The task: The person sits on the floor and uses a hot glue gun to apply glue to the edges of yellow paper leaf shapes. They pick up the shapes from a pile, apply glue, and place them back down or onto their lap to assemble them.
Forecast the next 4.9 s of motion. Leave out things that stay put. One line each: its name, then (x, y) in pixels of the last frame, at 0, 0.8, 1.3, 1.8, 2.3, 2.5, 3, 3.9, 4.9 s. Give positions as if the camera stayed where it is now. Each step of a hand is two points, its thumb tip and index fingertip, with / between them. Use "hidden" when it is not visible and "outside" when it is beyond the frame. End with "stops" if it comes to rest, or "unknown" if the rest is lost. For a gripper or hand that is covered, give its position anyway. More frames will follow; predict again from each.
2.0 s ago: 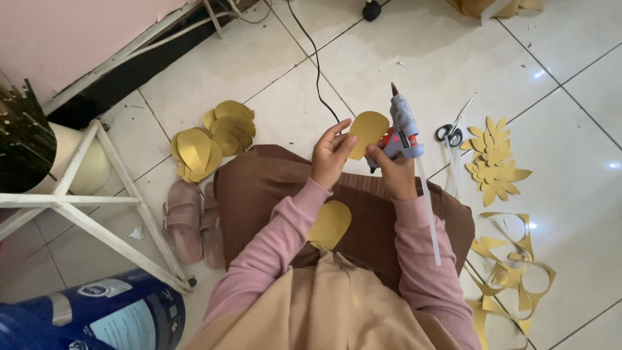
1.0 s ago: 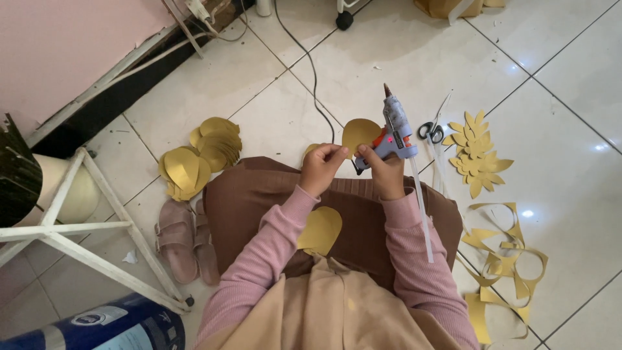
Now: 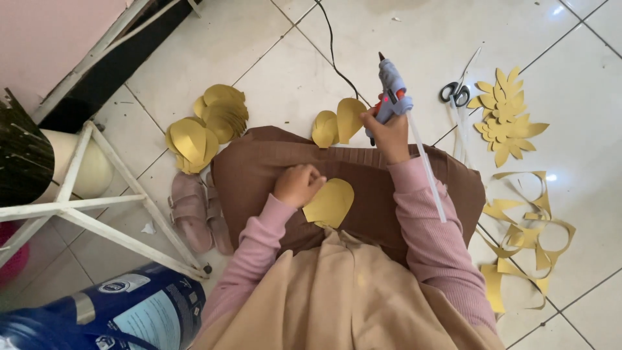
hot glue gun: (393, 89) (399, 88) (374, 98) (393, 97) (408, 96) (399, 99) (389, 99) (387, 101) (369, 120)
yellow paper petal: (350, 119) (345, 135) hidden hidden hidden hidden hidden hidden hidden
yellow paper petal: (330, 202) (337, 209) (329, 155) (351, 133) (361, 130) (356, 136) (350, 138) (352, 144) (268, 164)
left hand: (324, 180)/(318, 178) (329, 202)/(325, 201) (318, 156)/(311, 162) (333, 130)/(322, 139) (330, 177)/(321, 177) (316, 189)/(306, 178) (342, 210)/(343, 180) (330, 170)/(331, 166) (258, 161)/(237, 154)
right hand: (363, 113)/(379, 99) (377, 104)/(384, 91) (355, 126)/(361, 110) (361, 127)/(373, 110) (373, 123)/(384, 112) (368, 128)/(380, 115) (363, 129)/(373, 117) (364, 134)/(372, 117) (356, 143)/(365, 129)

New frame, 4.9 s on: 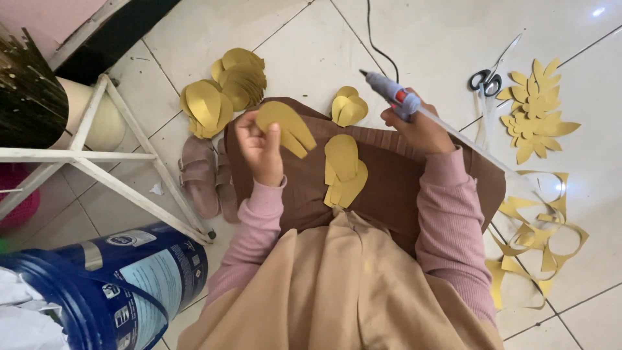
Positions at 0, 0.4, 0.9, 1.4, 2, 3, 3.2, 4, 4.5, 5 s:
hot glue gun: (394, 95) (384, 108) (370, 121) (372, 120) (411, 84) (433, 80) (434, 79) (448, 75) (399, 71) (419, 70)
yellow paper petal: (286, 127) (313, 116) (314, 86) (323, 84) (345, 96) (389, 91) (387, 91) (387, 94) (351, 107) hidden
yellow paper petal: (342, 157) (342, 157) (342, 157) (342, 157) (342, 157) (342, 157) (342, 157) (342, 157) (342, 157) (345, 125)
left hand: (275, 125)/(253, 116) (300, 109)/(299, 102) (301, 81)/(300, 77) (315, 80)/(313, 75) (333, 83)/(330, 79) (376, 105)/(369, 105) (376, 106)/(362, 99) (370, 108)/(369, 111) (330, 158)/(324, 145) (330, 119)/(322, 116)
right hand: (378, 118)/(388, 105) (370, 124)/(377, 101) (366, 134)/(380, 131) (367, 132)/(383, 131) (377, 109)/(388, 94) (387, 99)/(398, 101) (388, 101)/(400, 101) (398, 93)/(418, 81) (373, 91)/(399, 89) (390, 82)/(391, 91)

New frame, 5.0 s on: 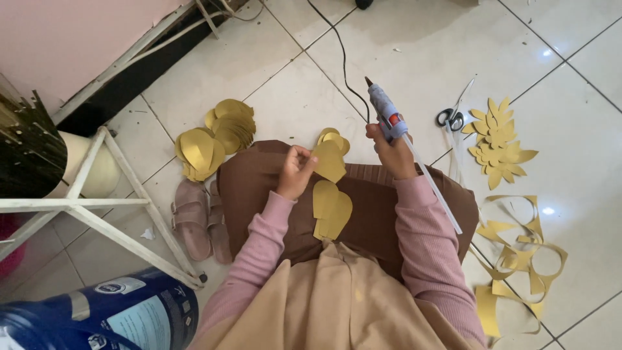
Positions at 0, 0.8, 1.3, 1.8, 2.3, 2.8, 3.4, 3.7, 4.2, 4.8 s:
hot glue gun: (387, 112) (395, 112) (385, 124) (361, 145) (362, 142) (362, 140) (391, 117) (393, 117) (393, 117) (388, 116)
yellow paper petal: (328, 161) (354, 134) (336, 132) (311, 100) (317, 102) (316, 102) (353, 125) (358, 128) (357, 134) (354, 123)
left hand: (314, 157)/(307, 154) (332, 187)/(325, 173) (330, 138)/(330, 139) (303, 115)/(304, 115) (307, 116)/(310, 116) (306, 116)/(307, 114) (338, 135)/(339, 133) (344, 142)/(341, 140) (350, 147)/(343, 142) (348, 142)/(346, 148)
right hand: (364, 123)/(366, 130) (363, 136)/(376, 124) (358, 139)/(365, 125) (351, 154)/(363, 150) (354, 151)/(367, 151) (355, 149)/(369, 149) (353, 144)/(368, 126) (359, 143)/(368, 140) (359, 144)/(371, 132) (350, 149)/(365, 127)

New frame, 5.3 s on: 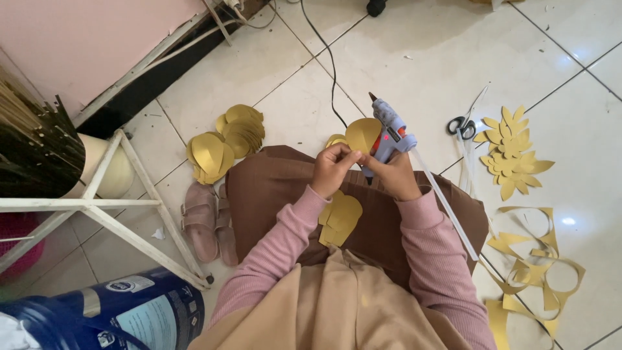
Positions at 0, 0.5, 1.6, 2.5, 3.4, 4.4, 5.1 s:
hot glue gun: (391, 126) (415, 116) (402, 123) (357, 165) (369, 149) (387, 131) (388, 130)
yellow paper petal: (363, 134) (346, 147) (312, 156) stops
yellow paper petal: (329, 205) (329, 205) (319, 162) (302, 150) (308, 150) (346, 148) (345, 149)
left hand: (364, 149)/(358, 159) (346, 159)/(334, 164) (298, 161)/(295, 160) (280, 144)/(278, 142) (287, 142)/(285, 141) (342, 163)/(337, 160) (354, 159)/(348, 164)
right hand: (358, 156)/(370, 152) (388, 136)/(400, 129) (387, 134)/(392, 128) (353, 176)/(366, 169) (359, 161)/(374, 154) (362, 157)/(372, 143) (359, 158)/(370, 142)

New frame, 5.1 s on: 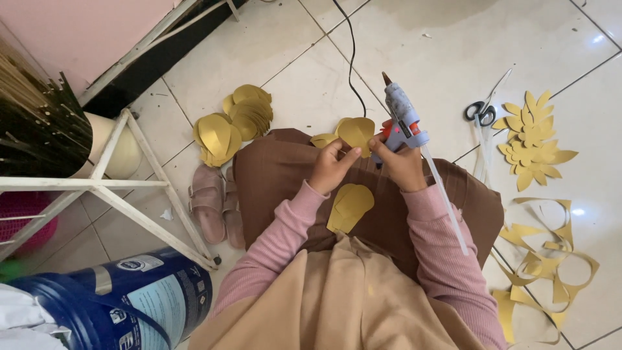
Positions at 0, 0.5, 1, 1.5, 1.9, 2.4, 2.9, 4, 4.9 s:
hot glue gun: (402, 114) (401, 114) (436, 103) (448, 99) (444, 101) (441, 100) (440, 98) (432, 103) (381, 146)
yellow paper petal: (324, 140) (324, 140) hidden hidden hidden (326, 123) (356, 129) (356, 129) hidden
yellow paper petal: (356, 133) (358, 127) (350, 109) (350, 133) (350, 133) (350, 133) hidden hidden hidden
yellow paper petal: (353, 206) (353, 206) (353, 206) (353, 206) (353, 206) (353, 206) (353, 206) (355, 181) (323, 130)
left hand: (365, 144)/(359, 149) (365, 139)/(358, 144) (351, 127)/(345, 135) (333, 152)/(327, 134) (330, 134)/(321, 123) (319, 125)/(319, 126) (353, 141)/(352, 132) (351, 169)/(350, 170) (305, 131)/(304, 132)
right hand: (370, 143)/(382, 126) (365, 143)/(379, 126) (405, 113)/(425, 107) (422, 112)/(435, 107) (419, 113)/(434, 109) (418, 115)/(433, 109) (418, 113)/(432, 108) (414, 118)/(427, 115) (376, 156)/(387, 156)

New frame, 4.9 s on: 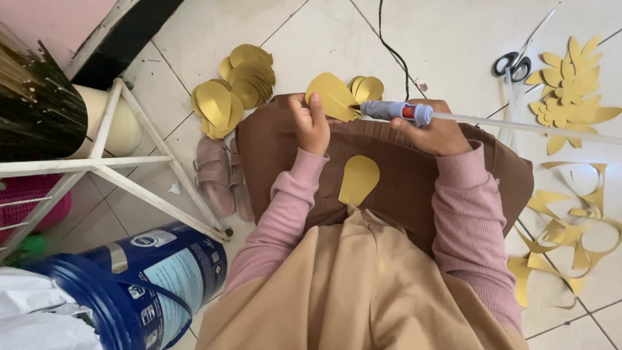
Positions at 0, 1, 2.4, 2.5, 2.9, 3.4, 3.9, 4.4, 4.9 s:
hot glue gun: (397, 112) (400, 109) (427, 83) (426, 84) (425, 81) (426, 87) (419, 69) (441, 60) (421, 76)
yellow paper petal: (331, 96) (333, 96) (375, 101) (375, 100) (371, 101) (374, 107) (374, 97) (363, 100) (363, 100)
small stack of yellow paper petals: (359, 180) (359, 180) (359, 180) (359, 180) (359, 180) (359, 180) (359, 180) (362, 179) (345, 147)
left hand: (311, 97)/(310, 98) (310, 98)/(310, 99) (372, 120)/(365, 121) (372, 118)/(364, 120) (372, 116)/(364, 121) (368, 125)/(359, 127) (354, 164)/(343, 164) (360, 165)/(350, 166) (339, 127)/(333, 129)
right hand: (391, 123)/(403, 122) (394, 119)/(406, 121) (387, 104)/(402, 92) (385, 107)/(400, 94) (380, 110)/(397, 96) (392, 104)/(399, 100) (396, 95)/(412, 83) (409, 81)/(425, 75) (393, 100)/(404, 89)

